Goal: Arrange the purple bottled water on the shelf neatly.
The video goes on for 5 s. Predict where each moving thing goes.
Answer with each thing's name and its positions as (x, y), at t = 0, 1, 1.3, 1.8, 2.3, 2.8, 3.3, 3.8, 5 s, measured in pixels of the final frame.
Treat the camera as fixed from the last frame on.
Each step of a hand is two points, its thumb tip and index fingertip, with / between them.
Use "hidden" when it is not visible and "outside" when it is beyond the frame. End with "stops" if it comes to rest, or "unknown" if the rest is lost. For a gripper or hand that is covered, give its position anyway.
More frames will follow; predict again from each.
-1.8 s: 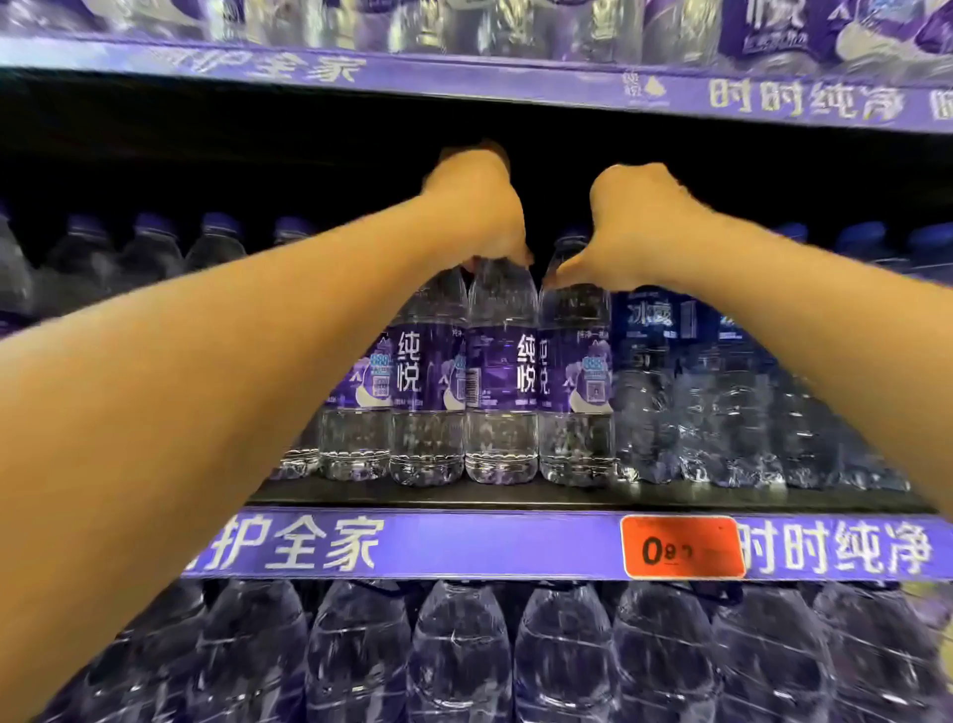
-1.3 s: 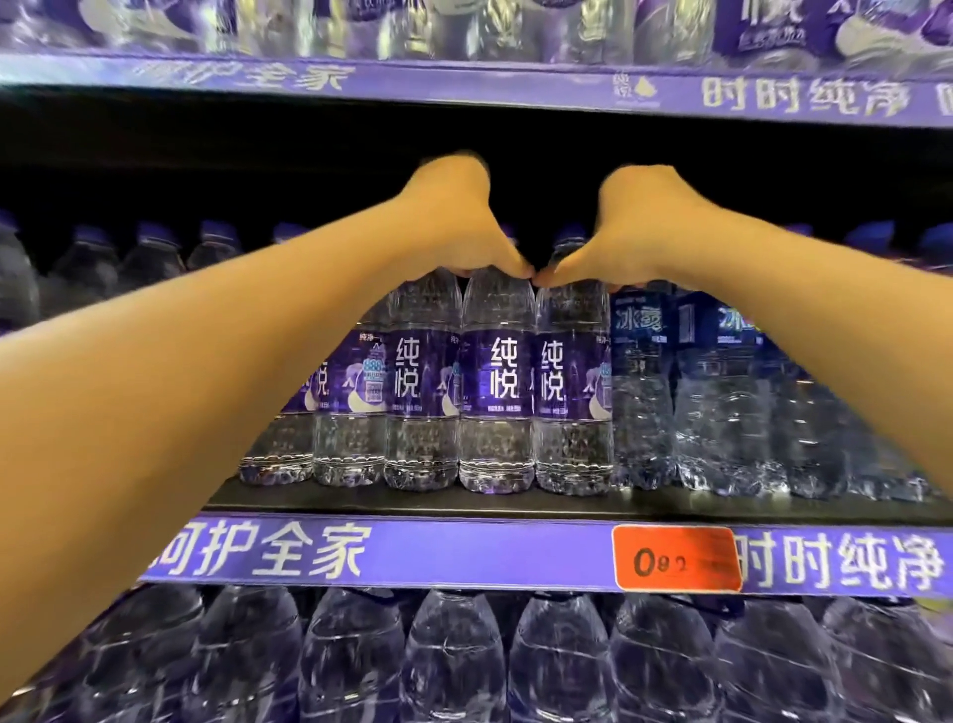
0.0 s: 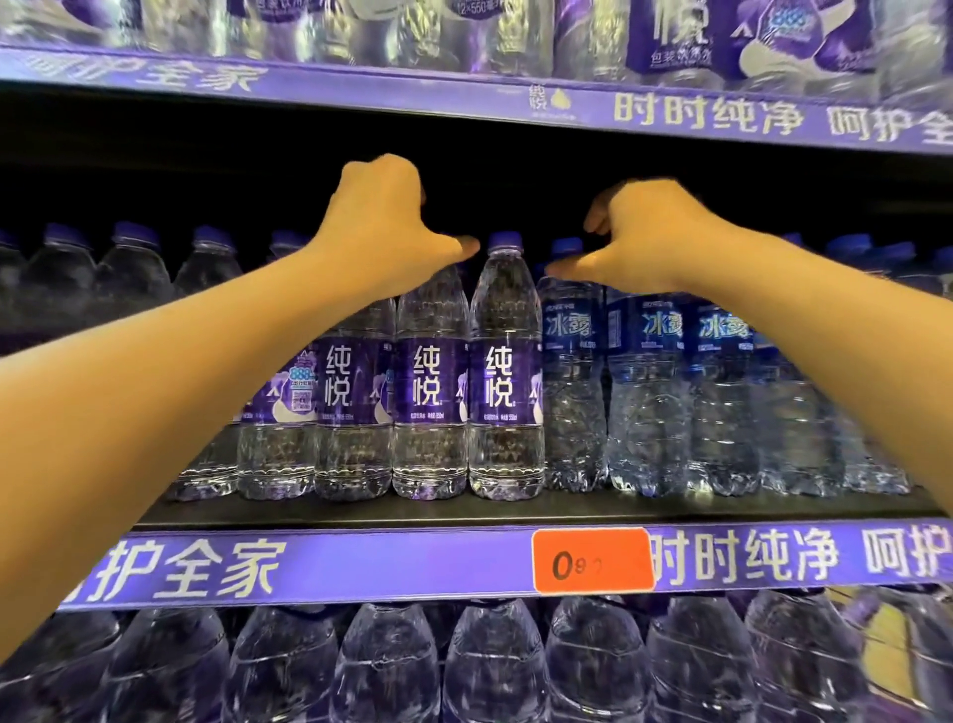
purple-label water bottle: (280, 382) (280, 382) (280, 382) (280, 382) (280, 382) (280, 382) (280, 382) (258, 377) (272, 378)
purple-label water bottle: (204, 388) (204, 388) (204, 388) (204, 388) (204, 388) (138, 381) (152, 377) (142, 377) (207, 377)
left hand: (482, 237)/(425, 232) (545, 339)/(491, 254) (546, 341)/(491, 257) (497, 247)/(471, 203) (215, 239)/(184, 215) (228, 266)/(189, 242) (247, 281)/(190, 243) (160, 227)/(134, 212) (141, 274)/(108, 243)
right hand: (541, 273)/(594, 255) (544, 271)/(579, 259) (549, 268)/(599, 270) (540, 266)/(579, 257) (363, 232)/(396, 210) (319, 267)/(380, 262) (319, 287)/(369, 261) (216, 245)/(296, 246) (233, 265)/(300, 262)

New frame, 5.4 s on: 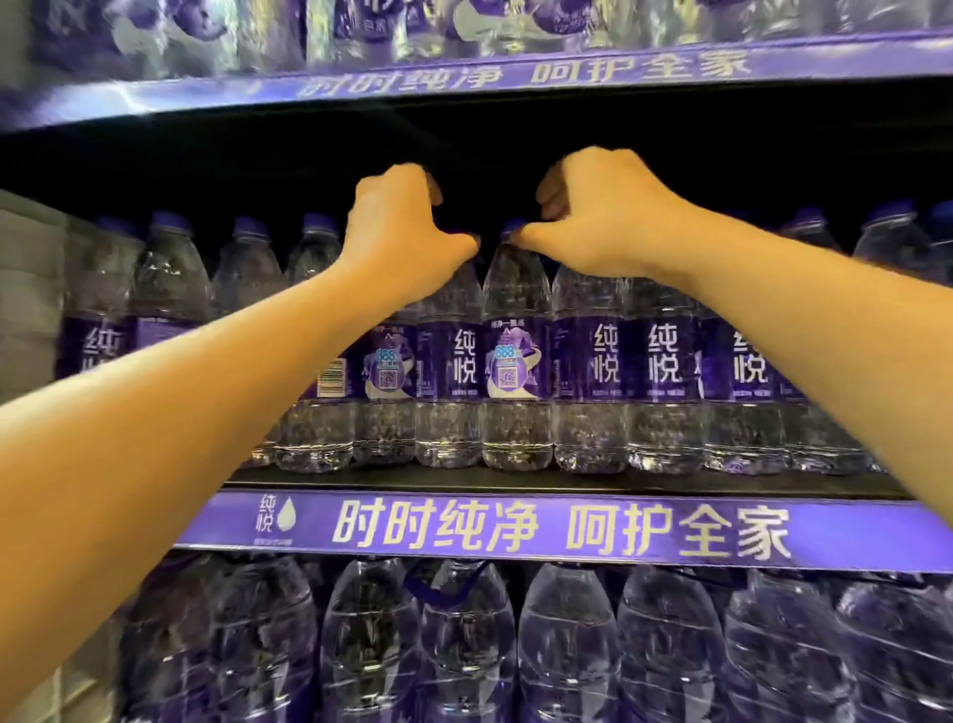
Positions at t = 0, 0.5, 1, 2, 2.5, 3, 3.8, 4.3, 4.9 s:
left hand: (479, 235)/(439, 214) (494, 267)/(436, 233) (473, 261)/(444, 235) (480, 270)/(432, 245) (465, 245)/(433, 219) (475, 258)/(438, 222) (476, 267)/(439, 223) (469, 263)/(441, 223) (474, 258)/(436, 232)
right hand: (509, 236)/(544, 225) (487, 278)/(510, 242) (484, 276)/(508, 248) (479, 293)/(530, 252) (445, 257)/(500, 220) (465, 258)/(496, 223) (481, 259)/(479, 227) (470, 255)/(488, 217) (475, 266)/(514, 230)

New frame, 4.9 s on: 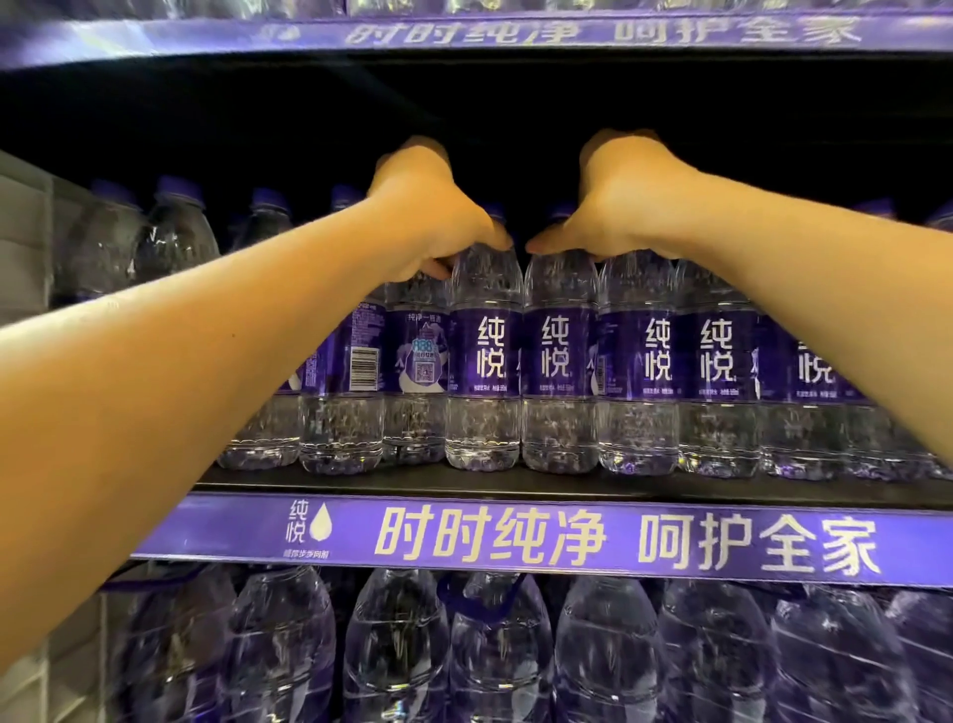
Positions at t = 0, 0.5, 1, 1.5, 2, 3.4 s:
left hand: (520, 241)/(475, 212) (517, 217)/(474, 195) (341, 205)/(310, 214) (378, 248)/(327, 216) (385, 262)/(312, 223) (360, 251)/(368, 201)
right hand: (523, 249)/(561, 212) (518, 240)/(555, 206) (416, 200)/(469, 194) (378, 260)/(414, 228) (372, 252)/(401, 242) (395, 259)/(414, 255)

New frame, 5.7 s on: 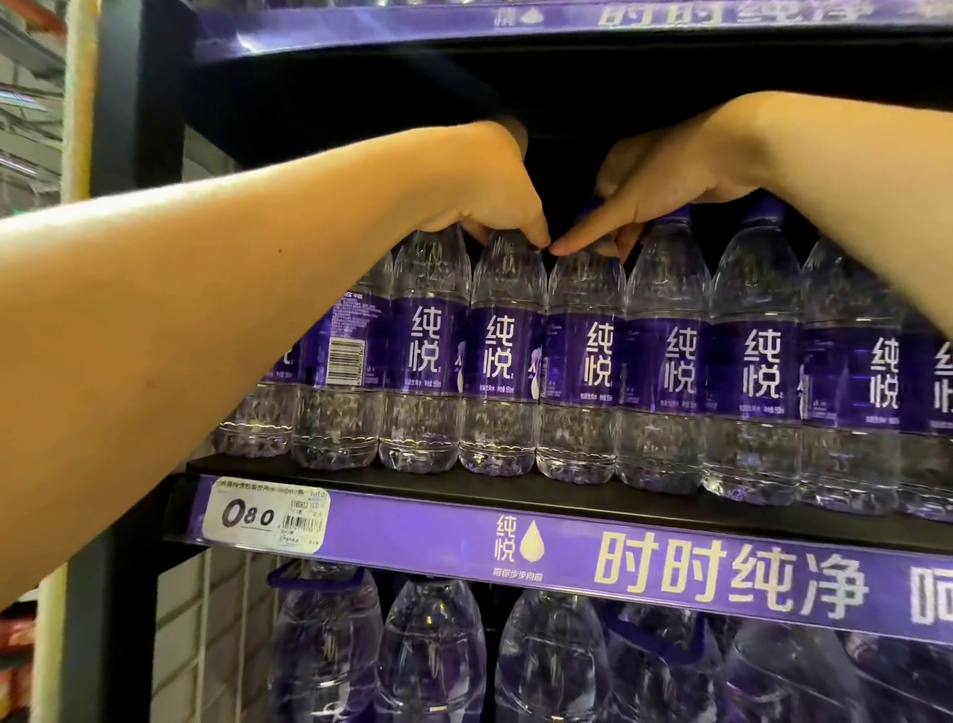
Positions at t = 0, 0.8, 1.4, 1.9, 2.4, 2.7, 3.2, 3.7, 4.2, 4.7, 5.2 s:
purple-label water bottle: (344, 343) (328, 337) (324, 337) (330, 338) (335, 339) (332, 338) (330, 338) (339, 338) stops
purple-label water bottle: (268, 362) (268, 362) (268, 362) (268, 362) (268, 362) (268, 362) (268, 362) (268, 362) (268, 362) (271, 335) (272, 340)
left hand: (551, 241)/(524, 204) (372, 209)/(383, 184) (403, 234)/(363, 195) (387, 206)/(375, 179) (371, 214)/(377, 189) (399, 208)/(370, 176) (406, 233)/(352, 180) (375, 235)/(372, 184) (393, 224)/(363, 172) (310, 190)/(298, 184) (296, 194)/(296, 167)
right hand: (556, 264)/(597, 258) (383, 209)/(416, 194) (404, 232)/(413, 207) (416, 223)/(405, 208) (422, 221)/(408, 209) (405, 222)/(402, 198) (422, 227)/(417, 220) (416, 231)/(407, 220) (416, 232)/(416, 225) (391, 206)/(416, 196) (411, 220)/(420, 203)

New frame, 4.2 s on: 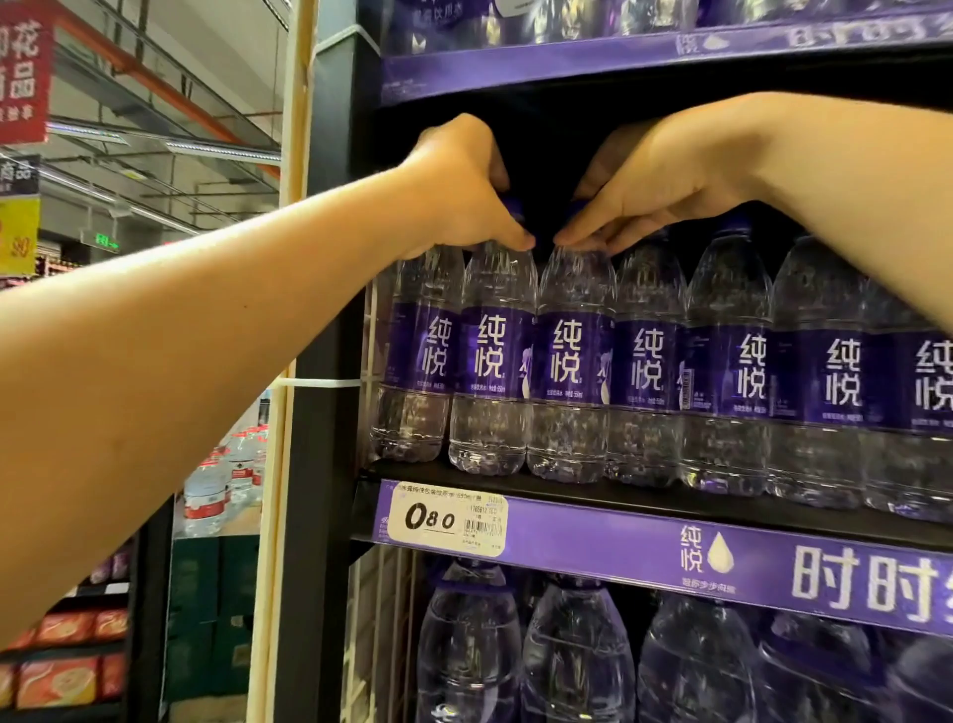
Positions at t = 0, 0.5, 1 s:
left hand: (546, 243)/(510, 195) (460, 213)/(451, 208) (440, 217)/(439, 192)
right hand: (561, 250)/(551, 242) (538, 225)/(548, 215) (553, 238)/(560, 222)

